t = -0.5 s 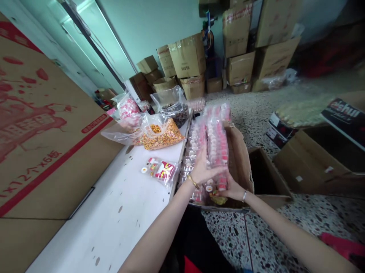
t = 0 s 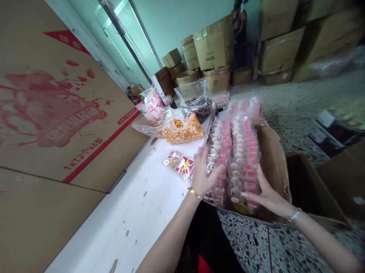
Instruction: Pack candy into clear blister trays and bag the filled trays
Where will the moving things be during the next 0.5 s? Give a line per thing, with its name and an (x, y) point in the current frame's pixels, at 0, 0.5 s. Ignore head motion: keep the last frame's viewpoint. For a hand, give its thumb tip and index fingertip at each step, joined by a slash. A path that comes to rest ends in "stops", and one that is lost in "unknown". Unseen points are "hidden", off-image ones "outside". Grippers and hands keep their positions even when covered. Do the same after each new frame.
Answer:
left hand: (220, 170)/(207, 153) (174, 163)/(171, 159)

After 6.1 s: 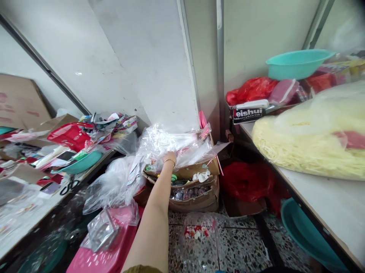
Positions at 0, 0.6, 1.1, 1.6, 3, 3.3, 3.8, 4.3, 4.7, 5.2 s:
left hand: (174, 157)/(173, 155) (249, 210)/(240, 211) unknown

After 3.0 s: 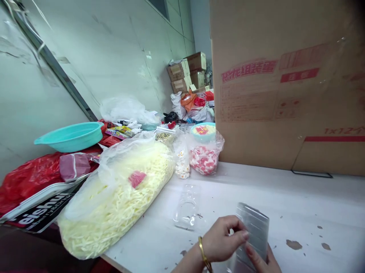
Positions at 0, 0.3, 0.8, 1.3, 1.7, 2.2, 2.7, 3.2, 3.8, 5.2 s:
stack of clear blister trays: (250, 239) (261, 262) (297, 266) (265, 259) (285, 269) outside outside outside outside (334, 267)
clear blister tray: hidden hidden (219, 213) (196, 197) stops
clear blister tray: hidden hidden hidden hidden hidden hidden (250, 231) (225, 201) (217, 196) (217, 196)
left hand: (245, 231)/(243, 233) (262, 235)/(249, 239) (220, 189)/(218, 195) (267, 232)/(265, 237) (288, 232)/(278, 240) (319, 236)/(309, 242) (246, 199)/(242, 203) (246, 219)/(240, 201) (296, 245)/(285, 250) (336, 234)/(322, 237)

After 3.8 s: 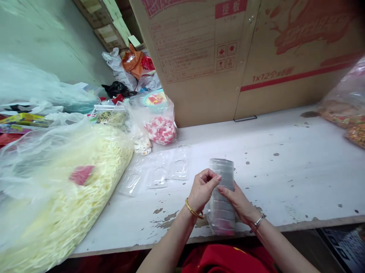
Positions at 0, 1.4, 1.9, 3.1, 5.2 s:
stack of clear blister trays: (221, 196) (243, 179) (264, 173) (311, 177) outside
clear blister tray: hidden hidden (245, 160) (230, 147) (230, 147)
clear blister tray: hidden hidden hidden (259, 151) (258, 140)
left hand: (223, 177)/(217, 183) (246, 159)/(239, 164) (246, 140)/(242, 148) (258, 134)/(255, 138) (277, 124)/(274, 126)
right hand: (219, 186)/(216, 175) (242, 168)/(235, 164) (272, 163)/(267, 163) (318, 166)/(310, 167) outside/(363, 171)

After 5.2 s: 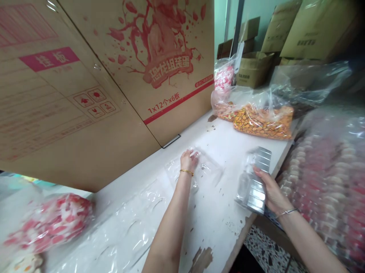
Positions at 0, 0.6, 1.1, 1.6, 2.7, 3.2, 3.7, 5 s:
stack of clear blister trays: (254, 180) (224, 194) (237, 183) (248, 175) (241, 180) (248, 178) (248, 176) (263, 173)
clear blister tray: (205, 167) (202, 155) stops
clear blister tray: hidden hidden (220, 167) hidden (204, 150) stops
left hand: (190, 149)/(189, 151) (226, 174)/(221, 179) (221, 145)/(218, 153) unknown
right hand: (253, 170)/(250, 167) (220, 181)/(217, 171) unknown

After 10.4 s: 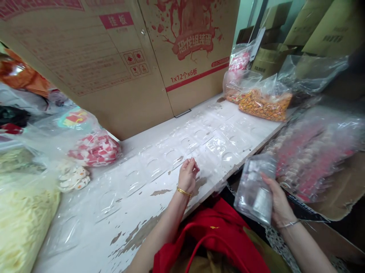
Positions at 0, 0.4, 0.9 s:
stack of clear blister trays: (257, 188) (237, 190) (210, 199)
left hand: (197, 159)/(196, 166) (200, 167)/(196, 164) (209, 184)/(205, 191)
right hand: (259, 175)/(251, 173) (233, 181)/(232, 168) (206, 193)/(202, 180)

